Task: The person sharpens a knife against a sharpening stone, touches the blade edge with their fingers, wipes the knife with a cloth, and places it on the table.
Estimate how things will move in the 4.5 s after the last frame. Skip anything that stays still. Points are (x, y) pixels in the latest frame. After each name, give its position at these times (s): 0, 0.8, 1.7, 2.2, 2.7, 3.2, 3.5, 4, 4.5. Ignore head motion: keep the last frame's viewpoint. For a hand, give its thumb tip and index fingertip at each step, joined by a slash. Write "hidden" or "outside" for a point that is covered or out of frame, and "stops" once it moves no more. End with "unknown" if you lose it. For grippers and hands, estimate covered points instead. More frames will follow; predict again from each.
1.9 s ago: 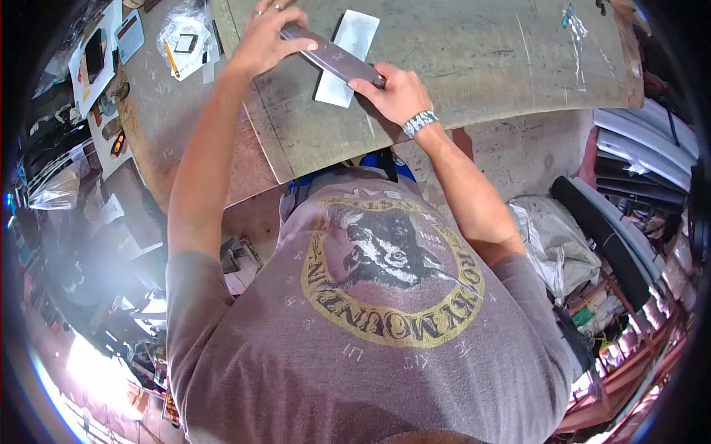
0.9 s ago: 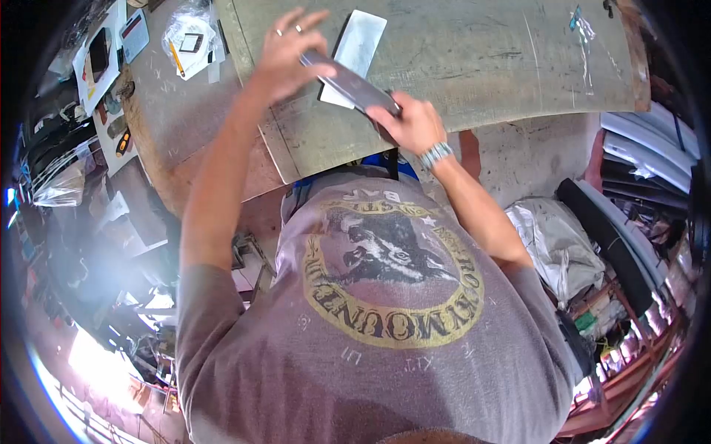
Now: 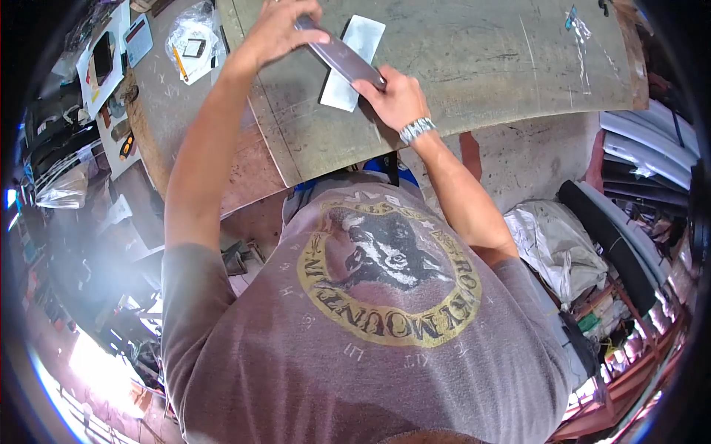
large steel kitchen knife: (350, 64) (365, 70) (393, 83) (372, 32) (426, 9) (419, 21) (425, 18) (407, 45) (398, 50)
left hand: (327, 36)/(312, 18) (340, 47)/(325, 26) (364, 54)/(354, 35) (342, 8)/outside (346, 27)/(332, 13) (452, 50)/(406, 10) (451, 62)/(412, 11) outside outside
right hand: (356, 85)/(378, 85) (372, 92)/(392, 91) (401, 102)/(419, 103) (379, 50)/(401, 54) (433, 15)/(421, 41) (435, 41)/(391, 57) (442, 43)/(400, 55) (433, 70)/(416, 107) (430, 84)/(415, 114)

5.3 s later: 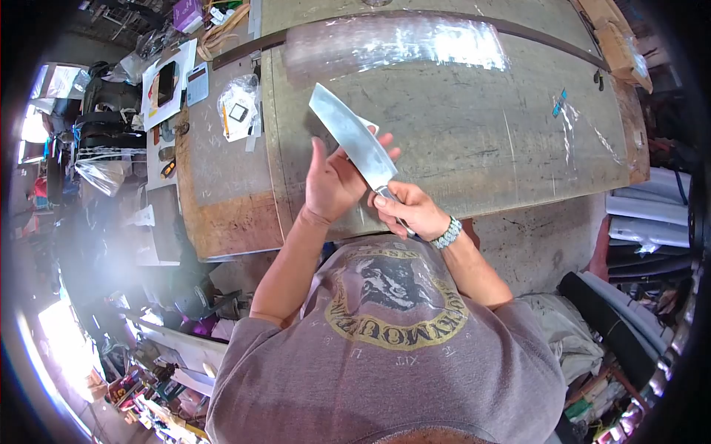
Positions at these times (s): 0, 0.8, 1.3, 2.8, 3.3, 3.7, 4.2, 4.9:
large steel kitchen knife: (367, 155) (318, 212) (250, 265) (276, 271) (244, 259) (285, 245) (257, 223) (222, 224)
black cloth: hidden (184, 248) (184, 248) (184, 248) (184, 248) (184, 248) (183, 241) (225, 237)
left hand: (312, 133)/(370, 126) (246, 188)/(274, 159) (200, 238)/(219, 216) (221, 263)/(244, 248) (187, 232)/(220, 228) (218, 238)/(217, 227) (187, 250)/(183, 248) (211, 237)/(222, 228)
right hand: (376, 197)/(378, 208) (340, 250)/(342, 256) (263, 298)/(267, 300) (296, 296)/(296, 285) (261, 286)/(260, 273) (283, 270)/(292, 262) (265, 246)/(274, 242) (235, 250)/(234, 237)

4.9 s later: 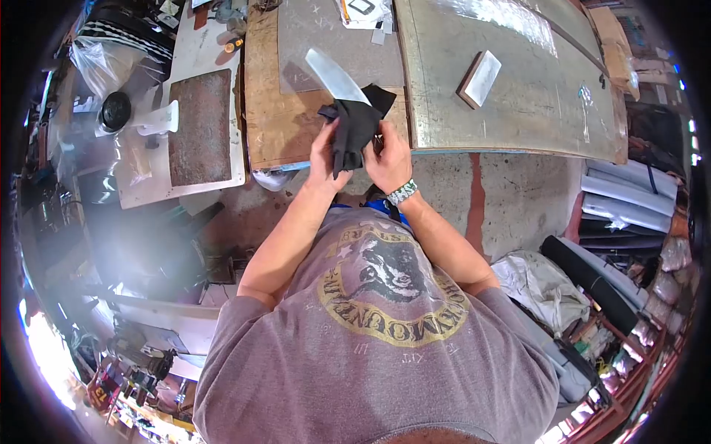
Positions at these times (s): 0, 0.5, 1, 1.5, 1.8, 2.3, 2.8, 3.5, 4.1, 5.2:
large steel kitchen knife: (354, 105) (359, 109) (386, 109) (387, 107) (436, 94) (448, 77) (439, 61) (452, 66) (437, 57) (435, 50)
black cloth: (354, 123) (365, 98) (293, 71) (363, 71) (344, 61) (475, 78) (441, 23) (365, 74) (424, 30) (424, 30)
left hand: (331, 121)/(349, 112) (363, 95)/(356, 90) (282, 67)/(286, 64) (356, 65)/(350, 66) (328, 52)/(323, 50) (445, 72)/(443, 78) (425, 30)/(421, 34) (370, 110)/(329, 70) (442, 62)/(434, 72) (451, 53)/(439, 31)
right hand: (365, 142)/(376, 122) (372, 143)/(382, 129) (399, 150)/(410, 136) (399, 149)/(412, 136) (444, 139)/(441, 127) (468, 110)/(458, 118) (468, 91)/(447, 105) (476, 94)/(458, 105) (468, 87)/(448, 101) (470, 82)/(451, 95)

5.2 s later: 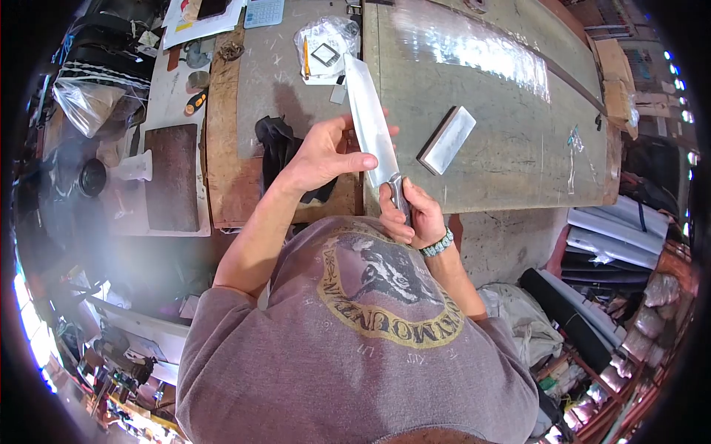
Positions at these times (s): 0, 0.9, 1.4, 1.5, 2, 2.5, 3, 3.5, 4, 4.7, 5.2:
large steel kitchen knife: (375, 139) (360, 156) (352, 161) (352, 163) (350, 164) (369, 150) (374, 147) (367, 149) (365, 151) (369, 154) (370, 170)
left hand: (378, 162)/(383, 113) (346, 143)/(364, 101) (315, 108)/(336, 68) (311, 110)/(335, 70) (288, 88)/(326, 73) (341, 139)/(363, 90) (381, 183)/(394, 136) (351, 142)/(390, 123) (338, 139)/(374, 127) (301, 98)/(343, 91) (313, 100)/(334, 107)
right hand: (411, 176)/(383, 196) (401, 183)/(375, 208) (399, 189)/(374, 214) (398, 190)/(374, 215) (397, 190)/(374, 215) (407, 179)/(378, 201) (409, 180)/(385, 207) (392, 192)/(364, 195) (394, 200)/(364, 202) (384, 202)/(382, 191) (388, 201)/(389, 179)

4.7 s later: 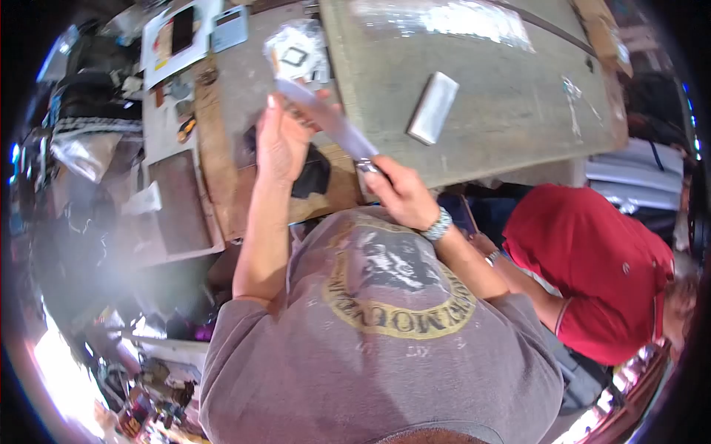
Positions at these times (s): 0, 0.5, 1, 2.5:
large steel kitchen knife: (343, 133) (349, 149) (342, 153) (308, 143)
black cloth: (302, 169) (302, 169) (302, 169) (271, 234)
left hand: (263, 97)/(304, 81) (276, 96)/(300, 98) (262, 104)/(297, 103) (282, 238)/(274, 237)
right hand: (368, 176)/(366, 168) (373, 175)/(371, 154) (375, 180)/(372, 159) (323, 167)/(327, 151)

